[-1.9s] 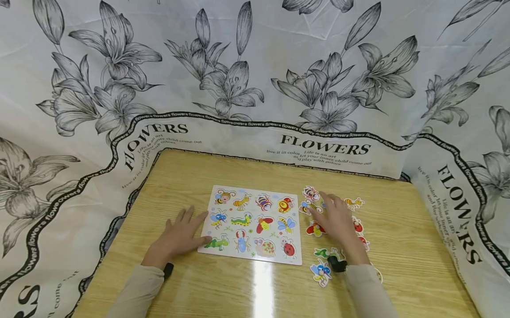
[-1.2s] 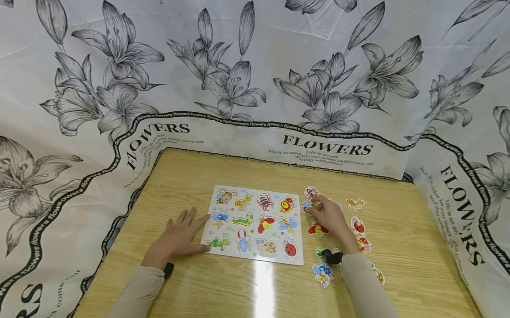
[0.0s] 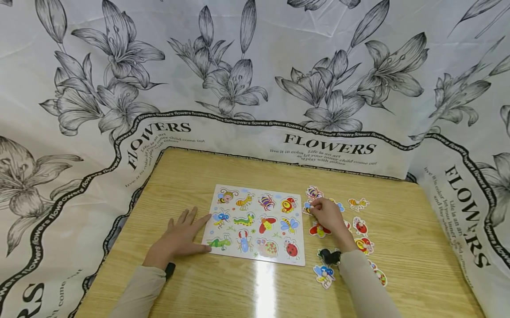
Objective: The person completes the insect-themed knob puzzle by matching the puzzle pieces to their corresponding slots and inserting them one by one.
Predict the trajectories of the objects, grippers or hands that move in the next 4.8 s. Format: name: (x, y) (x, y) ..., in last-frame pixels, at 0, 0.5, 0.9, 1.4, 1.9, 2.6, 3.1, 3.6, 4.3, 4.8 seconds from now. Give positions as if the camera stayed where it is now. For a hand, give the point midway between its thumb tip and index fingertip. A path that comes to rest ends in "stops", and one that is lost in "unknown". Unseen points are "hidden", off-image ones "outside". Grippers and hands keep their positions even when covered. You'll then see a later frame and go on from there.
striped bee puzzle piece: (308, 208) (307, 205) (297, 200) (268, 197) (237, 196) (224, 195) stops
right hand: (318, 206) (315, 204) (305, 199) (277, 195) (246, 194) (232, 193) (231, 195) (231, 195) (231, 191) (245, 186)

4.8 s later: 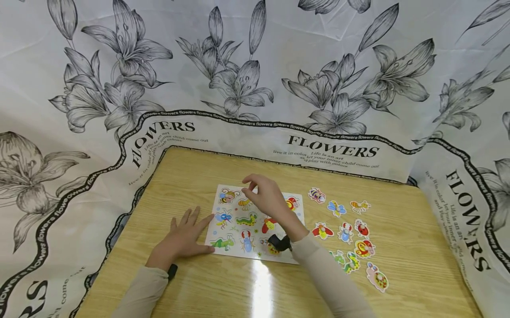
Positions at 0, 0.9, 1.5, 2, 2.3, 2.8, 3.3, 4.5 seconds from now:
orange ant puzzle piece: (360, 207) (360, 207) (360, 207) (360, 207) (357, 205) (356, 205) (356, 205) (321, 192)
right hand: (250, 186) (309, 187) (362, 187) (368, 198) (368, 202) (365, 204) (364, 205) (327, 192)

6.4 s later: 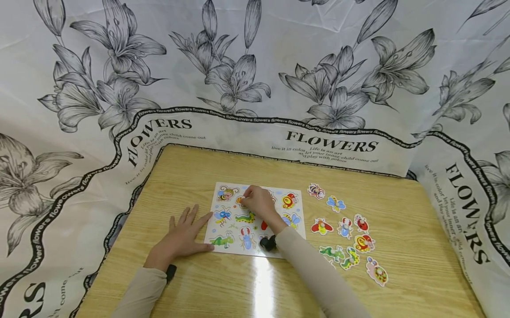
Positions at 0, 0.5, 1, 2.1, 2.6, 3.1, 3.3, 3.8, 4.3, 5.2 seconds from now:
right hand: (251, 199) (251, 198) (251, 199) (251, 198) (251, 198) (250, 198) (251, 198) (252, 198) (260, 197) (299, 187)

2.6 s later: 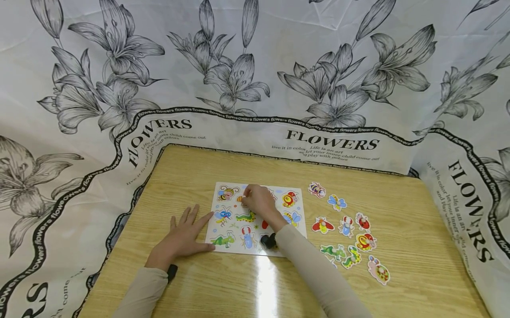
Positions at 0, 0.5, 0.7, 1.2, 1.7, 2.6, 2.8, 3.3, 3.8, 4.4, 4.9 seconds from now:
purple striped spider puzzle piece: (317, 189) (317, 189) (317, 189) (317, 189) (317, 189) hidden hidden (315, 188) (315, 187) (314, 187) (305, 187)
right hand: (251, 197) (251, 197) (251, 198) (253, 198) (261, 196) (300, 187) (311, 186) (326, 183) (324, 184) (322, 185) (314, 185)

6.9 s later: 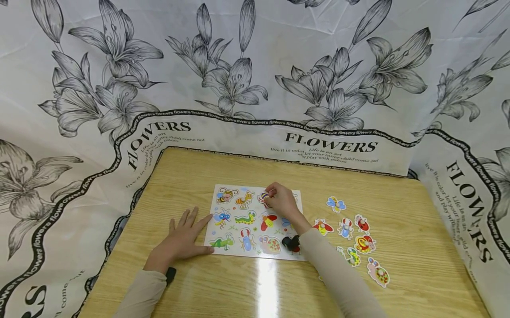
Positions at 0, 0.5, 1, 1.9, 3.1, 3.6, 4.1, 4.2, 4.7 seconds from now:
right hand: (273, 195) (272, 194) (272, 195) (282, 187) (344, 199) (373, 220) (374, 234) (374, 236) (372, 239)

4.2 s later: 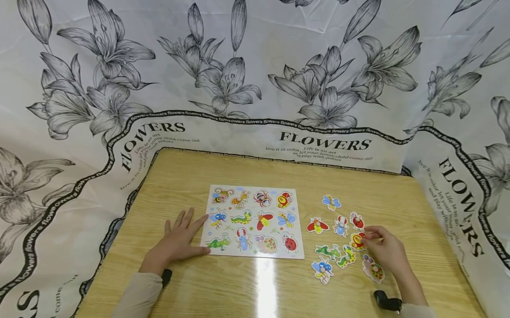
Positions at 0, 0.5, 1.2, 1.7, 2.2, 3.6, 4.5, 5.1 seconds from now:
red and yellow firefly puzzle piece: (359, 241) (358, 240) (358, 239) (356, 234) (330, 219) (283, 199) stops
right hand: (369, 233) (366, 236) (366, 235) (366, 228) (340, 213) (292, 194) (291, 194) (301, 192)

